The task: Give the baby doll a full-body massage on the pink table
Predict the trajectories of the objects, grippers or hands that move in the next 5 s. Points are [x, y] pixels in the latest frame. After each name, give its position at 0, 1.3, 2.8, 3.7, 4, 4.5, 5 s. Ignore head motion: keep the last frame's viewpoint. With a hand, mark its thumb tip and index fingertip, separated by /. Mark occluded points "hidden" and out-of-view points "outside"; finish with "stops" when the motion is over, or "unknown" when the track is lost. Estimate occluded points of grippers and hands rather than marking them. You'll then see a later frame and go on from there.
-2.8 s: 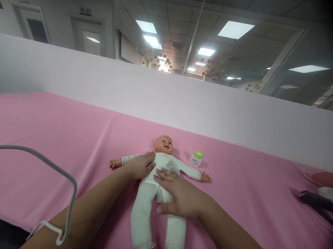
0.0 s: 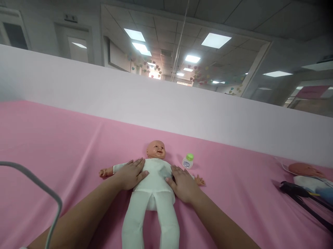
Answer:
left hand: [148, 172]/[145, 160] [117, 169]/[112, 169] [114, 164]/[117, 158] [115, 163]/[118, 159] [115, 161]/[118, 158] [114, 165]/[118, 158] [116, 160]/[118, 159]
right hand: [166, 178]/[171, 166] [195, 185]/[195, 180] [198, 177]/[197, 173] [197, 178]/[195, 176] [198, 174]/[196, 178] [196, 180]/[195, 175] [197, 175]/[195, 177]

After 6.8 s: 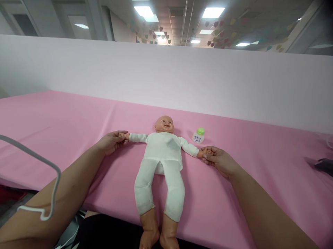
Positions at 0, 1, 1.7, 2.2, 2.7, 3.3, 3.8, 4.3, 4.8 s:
right hand: [203, 153]/[201, 150] [205, 150]/[206, 147] [210, 144]/[208, 143] [207, 150]/[209, 148] [209, 145]/[207, 146] [205, 149]/[204, 150] [207, 141]/[210, 140] [174, 149]/[168, 143] [166, 158]/[157, 154]

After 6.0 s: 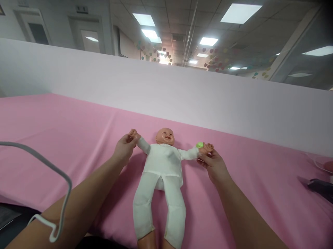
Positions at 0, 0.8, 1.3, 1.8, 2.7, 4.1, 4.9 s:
left hand: [140, 137]/[139, 136] [158, 159]/[164, 156] [135, 139]/[134, 139] [137, 138]/[135, 138] [155, 160]/[161, 156] [155, 161]/[159, 155] [146, 145]/[145, 142]
right hand: [198, 153]/[201, 147] [177, 169]/[169, 164] unknown

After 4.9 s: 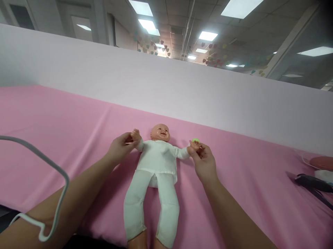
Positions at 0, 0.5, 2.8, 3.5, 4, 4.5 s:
left hand: [139, 142]/[139, 139] [126, 136]/[124, 139] [125, 133]/[125, 133] [146, 163]/[155, 161] [143, 143]/[142, 140] [126, 136]/[124, 139]
right hand: [191, 149]/[195, 144] [198, 152]/[198, 153] [197, 149]/[203, 146] [171, 169]/[162, 165] [184, 154]/[183, 149] [196, 152]/[197, 156]

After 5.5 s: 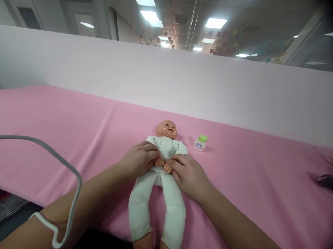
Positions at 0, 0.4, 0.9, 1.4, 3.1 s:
left hand: [153, 157]/[160, 159] [143, 138]/[141, 137] [126, 141]/[122, 135] [129, 162]/[124, 152] [101, 239]/[103, 214]
right hand: [174, 168]/[166, 163] [194, 151]/[197, 143] [203, 154]/[206, 152] [204, 153]/[206, 155] [204, 150]/[210, 148]

